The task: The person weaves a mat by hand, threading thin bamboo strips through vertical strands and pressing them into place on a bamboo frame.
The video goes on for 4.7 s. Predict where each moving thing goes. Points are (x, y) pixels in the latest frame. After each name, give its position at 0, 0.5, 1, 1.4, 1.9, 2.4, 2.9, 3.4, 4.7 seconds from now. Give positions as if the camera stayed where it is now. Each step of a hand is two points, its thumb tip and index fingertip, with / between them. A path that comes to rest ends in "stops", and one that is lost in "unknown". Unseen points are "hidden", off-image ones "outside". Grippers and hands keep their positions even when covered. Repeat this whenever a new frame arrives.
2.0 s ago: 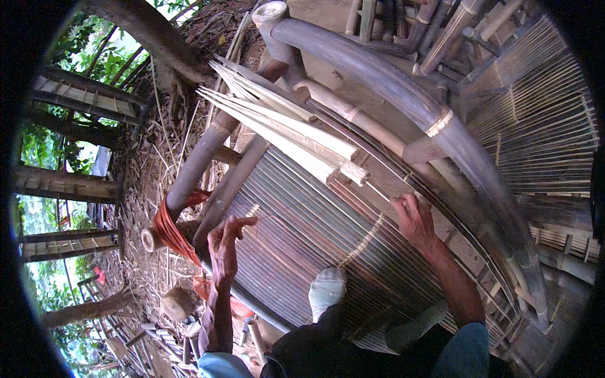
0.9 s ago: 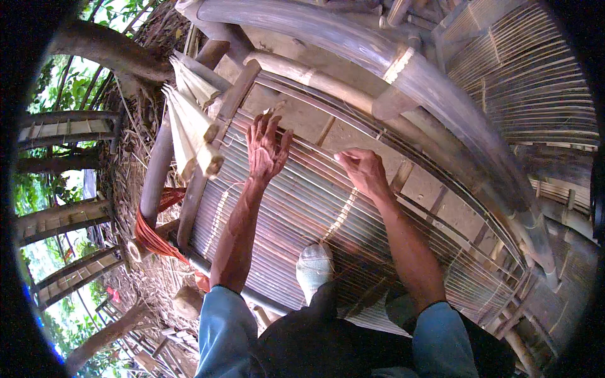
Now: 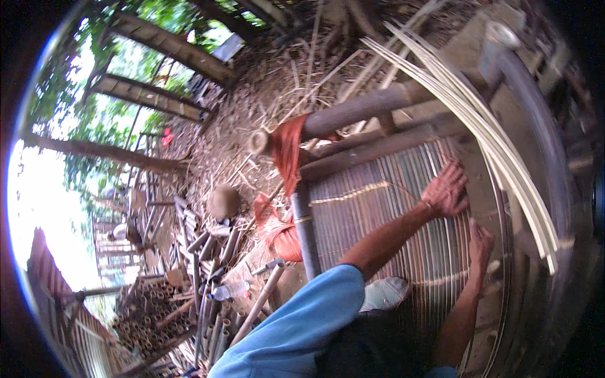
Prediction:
thin orange binding string: (402, 189) (421, 186) (411, 184) (400, 182) (405, 178) (409, 174) (414, 170) (440, 211) hidden
left hand: (469, 202)/(465, 174) (477, 200)/(475, 169) (478, 207)/(476, 179) (465, 190)/(468, 170) (444, 176)/(447, 153) (449, 175)/(451, 165) (442, 207)/(447, 191) (439, 224)/(435, 220) (459, 181)/(460, 173)
right hand: (475, 219)/(473, 230) (490, 219)/(492, 219) (500, 256)/(498, 257) (489, 283)/(489, 284) (470, 286)/(475, 291) (471, 287)/(473, 297) (472, 288)/(478, 294) (471, 217)/(480, 217) (489, 236)/(485, 242)

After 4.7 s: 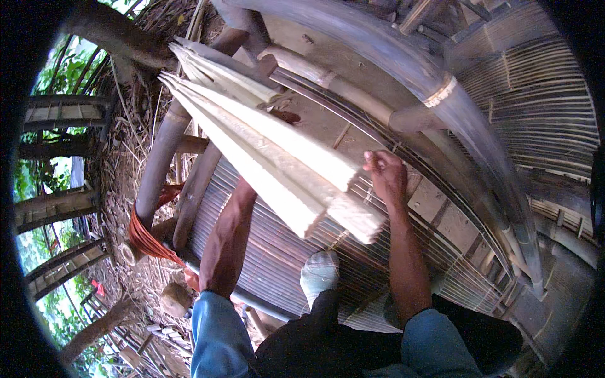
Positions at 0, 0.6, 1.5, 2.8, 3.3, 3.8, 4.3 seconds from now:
thin orange binding string: hidden (323, 144) (250, 203) (280, 170) stops
thin orange binding string: hidden hidden hidden hidden (414, 253) (400, 278) (396, 242)
left hand: (293, 137)/(289, 129) (324, 134)/(328, 117) (207, 215)/(219, 228) (395, 249)/(396, 232) (411, 246)/(413, 235) (389, 247)/(386, 242) (347, 230)/(348, 226)
right hand: (365, 153)/(368, 159) (350, 150)/(347, 149) (353, 168)/(357, 174) (474, 244)/(476, 237) (463, 260)/(465, 255) (439, 243)/(437, 241) (437, 230)/(434, 219)

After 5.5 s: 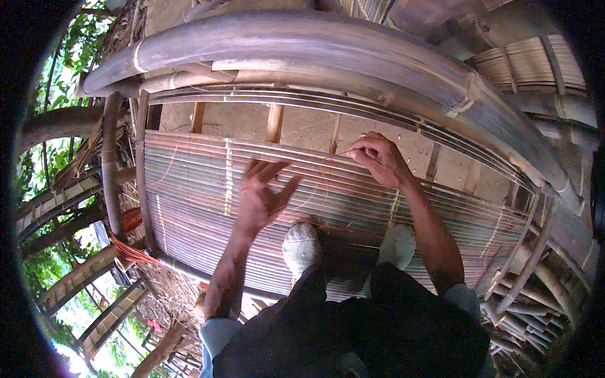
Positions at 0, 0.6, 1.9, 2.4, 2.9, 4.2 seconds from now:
thin orange binding string: (321, 165) (266, 218) (323, 182) (322, 187) (323, 186) (298, 182)
left hand: (298, 179)/(291, 162) (198, 276)/(189, 279) (307, 194)/(304, 201) (305, 195)/(302, 203) (306, 194)/(304, 203) (210, 208)/(225, 236)
right hand: (355, 154)/(353, 152) (344, 151)/(335, 150) (342, 146)/(337, 149) (343, 143)/(336, 148) (341, 147)/(336, 151) (347, 162)/(355, 160)

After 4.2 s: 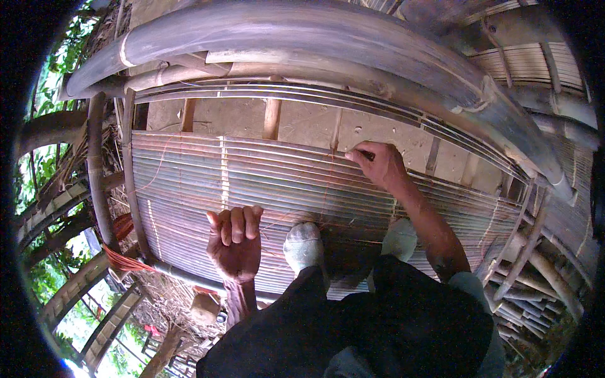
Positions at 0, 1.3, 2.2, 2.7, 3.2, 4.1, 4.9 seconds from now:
thin orange binding string: (298, 180) (289, 158) (291, 167) stops
left hand: (208, 214)/(226, 243) (277, 166)/(264, 153) (379, 216)/(389, 212) (387, 216)/(392, 215) (387, 213)/(392, 211) (386, 214)/(390, 212) (388, 207)/(383, 204)
right hand: (346, 158)/(354, 155) (450, 183)/(453, 180) (460, 196)/(465, 187) (494, 193)/(501, 189) (487, 183)/(488, 183) (494, 195)/(495, 194) (460, 196)/(467, 188)

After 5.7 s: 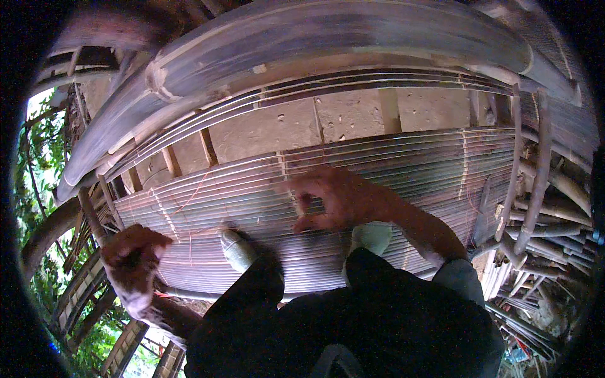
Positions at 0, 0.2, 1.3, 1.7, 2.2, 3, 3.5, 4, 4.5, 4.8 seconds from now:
thin orange binding string: (197, 191) (197, 191) (310, 168) (306, 164) (270, 218) (302, 166) (298, 168) (306, 168) stops
left hand: (154, 240)/(157, 238) (183, 177)/(181, 178) (301, 205)/(300, 198) (286, 205)/(288, 190) (225, 293)/(210, 297) (287, 183)/(285, 178) (280, 184)/(276, 181) (285, 188)/(280, 186) (287, 191)/(284, 187) (284, 192)/(273, 184)
right hand: (302, 212)/(294, 189) (332, 148)/(334, 143) (334, 127)/(329, 115) (324, 118)/(318, 113) (322, 124)/(318, 133) (322, 131)/(325, 138) (321, 129)/(328, 143) (330, 135)/(329, 137) (333, 136)/(328, 137) (332, 131)/(331, 136)

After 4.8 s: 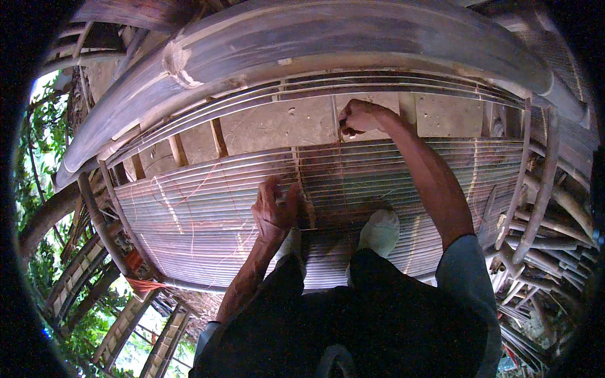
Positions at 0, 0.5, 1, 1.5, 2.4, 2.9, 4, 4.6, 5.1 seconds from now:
thin orange binding string: (317, 165) (315, 166) (322, 174) (320, 179) (307, 207) (288, 224) hidden hidden hidden
left hand: (294, 188)/(283, 180) (284, 179)/(282, 175) (304, 193)/(302, 192) (303, 216)/(304, 213) (251, 288)/(250, 299) (263, 301)/(257, 302) (287, 131)/(303, 137) (447, 169)/(447, 159) (456, 151)/(460, 132)
right hand: (345, 128)/(344, 133) (344, 123)/(339, 122) (346, 130)/(338, 127) (349, 132)/(345, 129) (355, 146)/(362, 139) (308, 199)/(317, 177) (475, 175)/(484, 172) (474, 181)/(477, 181) (469, 182)/(473, 181)

